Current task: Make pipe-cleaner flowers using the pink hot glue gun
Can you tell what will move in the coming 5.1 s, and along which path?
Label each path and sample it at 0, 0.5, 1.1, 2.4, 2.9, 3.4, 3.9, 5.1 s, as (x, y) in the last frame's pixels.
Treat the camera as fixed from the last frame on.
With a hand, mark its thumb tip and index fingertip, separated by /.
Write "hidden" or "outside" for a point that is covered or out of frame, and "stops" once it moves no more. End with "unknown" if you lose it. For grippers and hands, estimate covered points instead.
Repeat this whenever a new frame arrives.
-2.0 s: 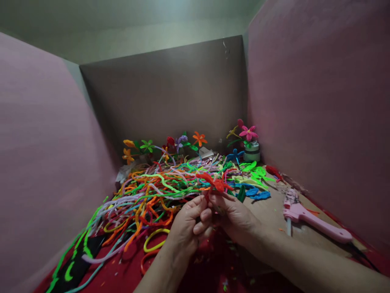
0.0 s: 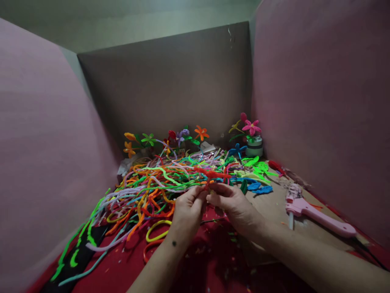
red pipe-cleaner flower with wire stem: (211, 176) (214, 177) (217, 177) (218, 181) (215, 177) (218, 177) (214, 176) (218, 177)
left hand: (209, 193)/(213, 197) (208, 195)/(212, 207) (209, 200)/(214, 196) (210, 199)/(214, 201) (212, 194)/(213, 198) (216, 197)/(217, 200) (209, 195)/(213, 199) (211, 199)/(217, 199)
right hand: (210, 195)/(206, 190) (214, 197)/(210, 193) (213, 192)/(213, 189) (211, 192)/(208, 193) (213, 193)/(207, 189) (216, 191)/(211, 190) (212, 193)/(207, 187) (214, 191)/(214, 187)

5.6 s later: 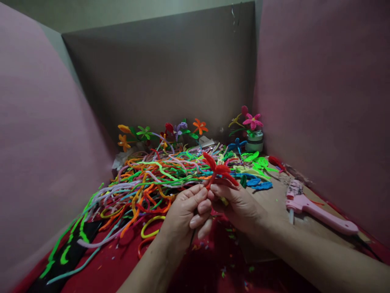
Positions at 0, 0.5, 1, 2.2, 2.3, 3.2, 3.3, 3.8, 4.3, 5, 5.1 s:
left hand: (208, 189)/(212, 196) (209, 195)/(212, 199) (209, 192)/(211, 200) (210, 193)/(215, 197) (210, 193)/(215, 198) (207, 192)/(210, 200) (206, 193)/(210, 202) (211, 196)/(214, 191) (209, 189)/(212, 195) (210, 197)/(215, 192) (207, 196)/(213, 194)

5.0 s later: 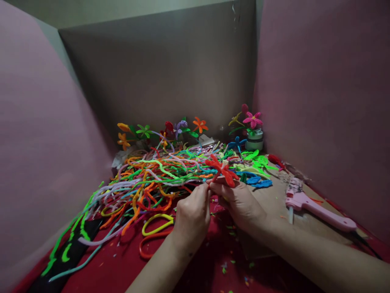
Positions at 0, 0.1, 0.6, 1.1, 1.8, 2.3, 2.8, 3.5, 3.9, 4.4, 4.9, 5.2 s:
red pipe-cleaner flower with wire stem: (221, 171) (222, 173) (216, 166) (216, 167) (216, 166) (220, 171) (217, 173) (217, 178) (220, 177) (214, 172) (213, 170) (217, 173)
left hand: (211, 195)/(215, 190) (208, 194)/(214, 192) (210, 191)/(213, 197) (214, 195)/(216, 200) (209, 190)/(213, 197) (212, 190)/(214, 190) (210, 190)/(212, 195) (206, 196)/(208, 206) (211, 195)/(214, 192) (207, 191)/(209, 198) (206, 194)/(209, 201) (208, 197)/(211, 197)
right hand: (213, 186)/(213, 181) (211, 188)/(210, 181) (213, 188)/(208, 185) (213, 186)/(210, 182) (214, 187)/(207, 183) (214, 185)/(213, 182) (208, 192)/(204, 183) (212, 196)/(206, 192) (210, 189)/(205, 185) (205, 191)/(200, 188) (207, 193)/(205, 190) (208, 189)/(207, 187)

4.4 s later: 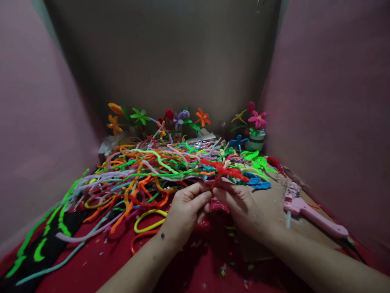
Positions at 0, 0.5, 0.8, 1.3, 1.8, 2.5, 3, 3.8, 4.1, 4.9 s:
left hand: (213, 191)/(214, 198) (213, 195)/(216, 203) (212, 197)/(215, 197) (212, 192)/(213, 201) (213, 201)/(215, 197) (212, 192)/(213, 195) (213, 199)/(215, 198) (212, 198)/(217, 198) (213, 193)/(215, 201) (216, 193)/(220, 206)
right hand: (212, 192)/(205, 187) (215, 194)/(211, 190) (214, 189)/(213, 187) (214, 189)/(207, 186) (215, 188)/(211, 186) (216, 192)/(212, 183) (217, 193)/(216, 188) (213, 202)/(209, 190) (217, 193)/(212, 193) (218, 190)/(214, 191)

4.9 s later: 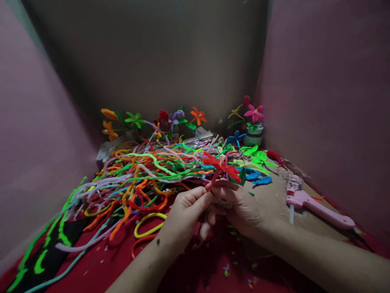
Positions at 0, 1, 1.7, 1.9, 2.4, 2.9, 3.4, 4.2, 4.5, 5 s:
left hand: (214, 193)/(218, 205) (214, 204)/(220, 208) (211, 191)/(211, 204) (212, 192)/(214, 201) (215, 198)/(217, 196) (210, 191)/(215, 196) (208, 193)/(211, 199) (209, 192)/(213, 198) (211, 193)/(213, 199) (215, 197)/(220, 204)
right hand: (215, 189)/(211, 191) (219, 188)/(216, 192) (216, 188)/(210, 185) (216, 187)/(210, 185) (214, 189)/(214, 184) (213, 186)/(202, 185) (213, 188)/(206, 184) (214, 190)/(205, 185) (212, 188)/(204, 183) (216, 189)/(214, 184)

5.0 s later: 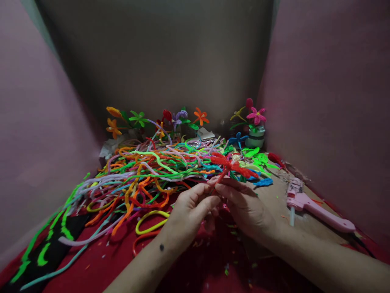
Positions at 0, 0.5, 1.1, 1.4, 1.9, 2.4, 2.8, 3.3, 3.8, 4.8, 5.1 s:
red pipe-cleaner flower with wire stem: (228, 167) (225, 165) (228, 169) (224, 163) (231, 164) (229, 166) (225, 160) (218, 166) (208, 180) (210, 177) (205, 181)
left hand: (218, 196)/(222, 202) (215, 192)/(220, 200) (209, 195)/(215, 197) (214, 192)/(218, 203) (217, 198)/(218, 205) (213, 191)/(215, 200) (213, 195)/(220, 204) (216, 193)/(208, 191) (216, 196)/(217, 200) (213, 194)/(214, 202) (214, 198)/(209, 199)
right hand: (218, 188)/(216, 183) (218, 186)/(208, 184) (215, 190)/(211, 186) (216, 188)/(209, 186) (219, 189)/(219, 184) unknown

